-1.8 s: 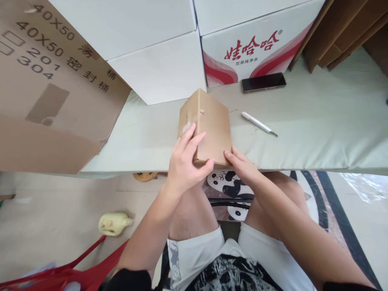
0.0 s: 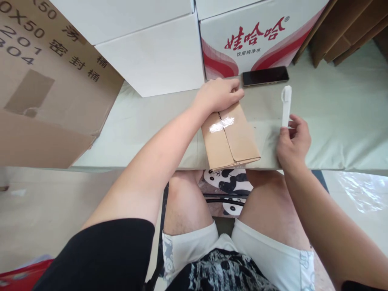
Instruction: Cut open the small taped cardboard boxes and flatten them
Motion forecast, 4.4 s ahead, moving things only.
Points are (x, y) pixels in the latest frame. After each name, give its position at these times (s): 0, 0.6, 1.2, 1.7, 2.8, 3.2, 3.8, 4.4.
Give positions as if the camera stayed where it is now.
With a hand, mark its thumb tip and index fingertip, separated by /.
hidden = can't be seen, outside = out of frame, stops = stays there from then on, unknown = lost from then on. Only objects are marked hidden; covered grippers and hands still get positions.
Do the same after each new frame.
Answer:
white utility knife: (286, 109) (287, 105) (247, 143) (241, 143) (239, 146) (243, 147) (300, 147) (267, 136)
right hand: (282, 127)/(287, 116) (245, 105)/(253, 109) (229, 131)/(231, 125) (227, 132)/(231, 127) (226, 136)/(230, 135) (227, 137)/(231, 135) (258, 135)/(259, 137) (270, 143)/(269, 134)

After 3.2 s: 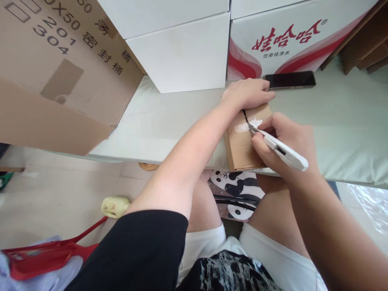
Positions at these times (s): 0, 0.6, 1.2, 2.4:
small taped cardboard box: (247, 135) (251, 133) (251, 134) (253, 128)
white utility knife: (279, 147) (348, 151) (289, 140) (315, 147)
left hand: (267, 95)/(262, 101) (265, 95)/(260, 99) (265, 95)/(260, 100) (265, 177)/(241, 127)
right hand: (255, 137)/(260, 135) (293, 137)/(294, 140) (291, 148)/(290, 138) (245, 162)/(265, 130)

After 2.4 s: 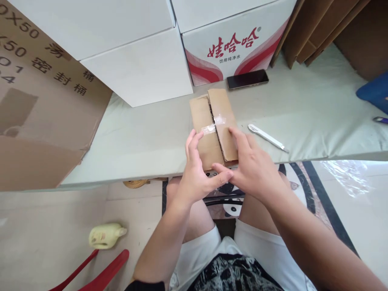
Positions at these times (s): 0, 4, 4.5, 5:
small taped cardboard box: (213, 129) (220, 179) (222, 177) (224, 176)
right hand: (213, 163)/(227, 129) (313, 193)/(285, 169) unknown

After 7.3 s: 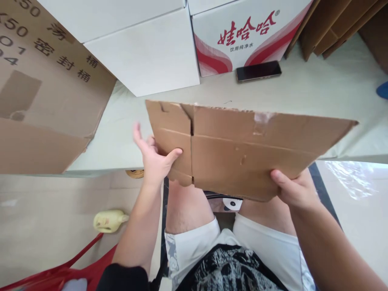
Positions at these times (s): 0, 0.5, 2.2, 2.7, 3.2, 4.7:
small taped cardboard box: (236, 150) (243, 123) hidden outside outside outside
left hand: (181, 151)/(143, 121) (197, 133)/(185, 129) (233, 116)/(231, 111) (234, 117)/(231, 111) (235, 116)/(233, 112) (210, 117)/(217, 118)
right hand: (268, 172)/(265, 161) (264, 163)/(258, 157) unknown

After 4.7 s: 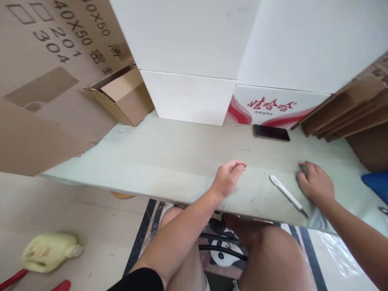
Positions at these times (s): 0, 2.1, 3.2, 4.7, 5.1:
small taped cardboard box with torn patch: (124, 96) (197, 129) (252, 157) (227, 151) (233, 154)
right hand: (298, 170)/(295, 165) (213, 149)/(210, 127) (356, 168)/(342, 171) (271, 190)/(268, 183) (295, 183)/(300, 160)

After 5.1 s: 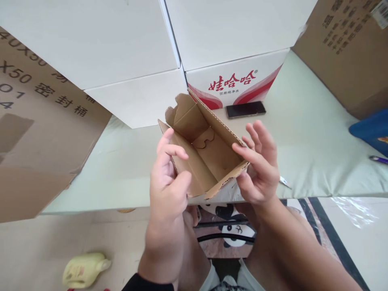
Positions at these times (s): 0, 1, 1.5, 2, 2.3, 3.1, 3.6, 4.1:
small taped cardboard box with torn patch: (203, 147) (204, 137) (205, 145) (198, 150) (196, 153) (197, 153) (203, 138) (213, 140)
left hand: (186, 173)/(188, 160) (176, 124)/(166, 110) (158, 128)/(163, 126) (175, 131)/(168, 127) (177, 137)/(176, 131) (182, 142)/(167, 127) (173, 140)/(186, 136) unknown
right hand: (235, 173)/(228, 150) (225, 153)/(220, 145) (226, 158)/(228, 139) (223, 167)/(213, 154) (212, 176)/(206, 166) (181, 224)/(182, 223) (232, 144)/(225, 129) (222, 146)/(226, 123)

